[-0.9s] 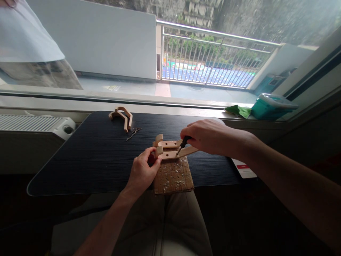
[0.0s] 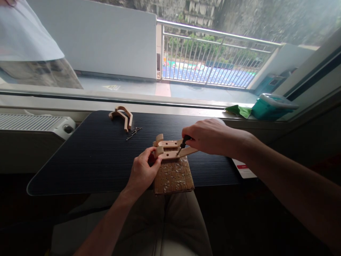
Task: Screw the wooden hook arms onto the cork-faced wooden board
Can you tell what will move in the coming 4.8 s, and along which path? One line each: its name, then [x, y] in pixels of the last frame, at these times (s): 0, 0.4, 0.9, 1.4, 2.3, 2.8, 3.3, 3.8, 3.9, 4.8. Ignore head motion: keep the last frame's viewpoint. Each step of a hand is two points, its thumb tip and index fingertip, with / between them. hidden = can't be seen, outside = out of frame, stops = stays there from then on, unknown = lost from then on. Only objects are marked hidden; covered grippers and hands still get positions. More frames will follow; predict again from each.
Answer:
black-handled screwdriver: [183, 144] [183, 144] [183, 145] [183, 145] [183, 145] [183, 145] [187, 150] [200, 150] [200, 155] [186, 165]
left hand: [160, 157]/[159, 150] [160, 158]/[159, 151] [160, 157]/[159, 150] [160, 157]/[159, 150] [160, 157]/[159, 150] [160, 157]/[159, 150] [160, 160]/[154, 152] [177, 181]/[180, 169] [177, 184]/[178, 169] [165, 156]/[164, 153]
right hand: [188, 140]/[187, 140] [192, 140]/[183, 143] [188, 140]/[186, 140] [187, 140]/[187, 144] [188, 141]/[189, 141] [188, 140]/[189, 141] [189, 150]/[193, 154] [201, 153]/[198, 149] [200, 160]/[197, 155] [185, 167]/[178, 162]

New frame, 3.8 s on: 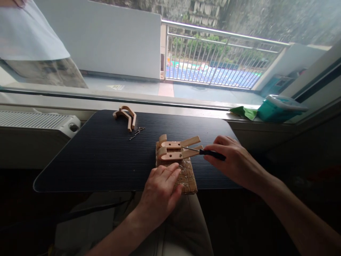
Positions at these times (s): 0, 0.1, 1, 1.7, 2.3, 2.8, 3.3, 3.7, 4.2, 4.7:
black-handled screwdriver: [205, 152] [205, 158] [190, 167] [204, 153] [194, 148] [190, 147] [185, 145] [185, 145] [186, 145] [183, 144]
left hand: [181, 184]/[184, 171] [180, 186]/[181, 171] [168, 157]/[168, 154] [169, 158]/[169, 154] [166, 158]/[163, 151] stops
right hand: [207, 156]/[203, 151] [205, 162]/[202, 158] [189, 169]/[182, 164] [195, 153]/[191, 148] [195, 148]/[190, 150] [193, 147]/[193, 152] [189, 144]/[187, 147] [191, 142]/[188, 147] [192, 144]/[186, 146] [186, 141]/[186, 144]

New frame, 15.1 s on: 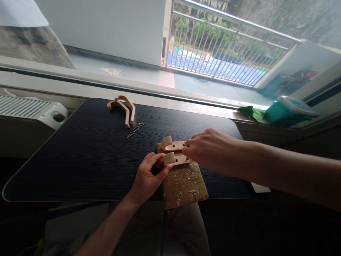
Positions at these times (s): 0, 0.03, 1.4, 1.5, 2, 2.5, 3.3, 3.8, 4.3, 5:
black-handled screwdriver: [188, 157] [189, 157] [202, 151] [202, 152] [200, 152] [198, 153] [195, 156] [193, 156] [201, 154] [196, 156]
right hand: [195, 154]/[195, 159] [194, 154]/[195, 160] [205, 152]/[201, 153] [204, 152]/[201, 153] [197, 156]/[200, 160] [202, 154]/[200, 153] [201, 151]/[200, 153] [200, 152]/[199, 155] [203, 155]/[203, 151] [196, 147]/[203, 152]

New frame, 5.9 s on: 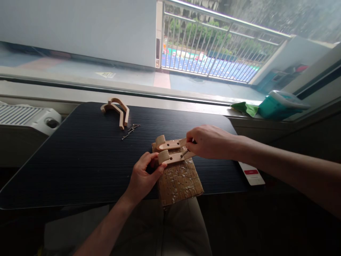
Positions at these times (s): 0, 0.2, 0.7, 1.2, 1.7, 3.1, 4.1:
right hand: [189, 143]/[193, 149] [190, 150]/[192, 147] [186, 147]/[190, 150] [190, 150]/[191, 146] [191, 150]/[193, 154] [189, 150]/[191, 147] [188, 144]/[197, 145]

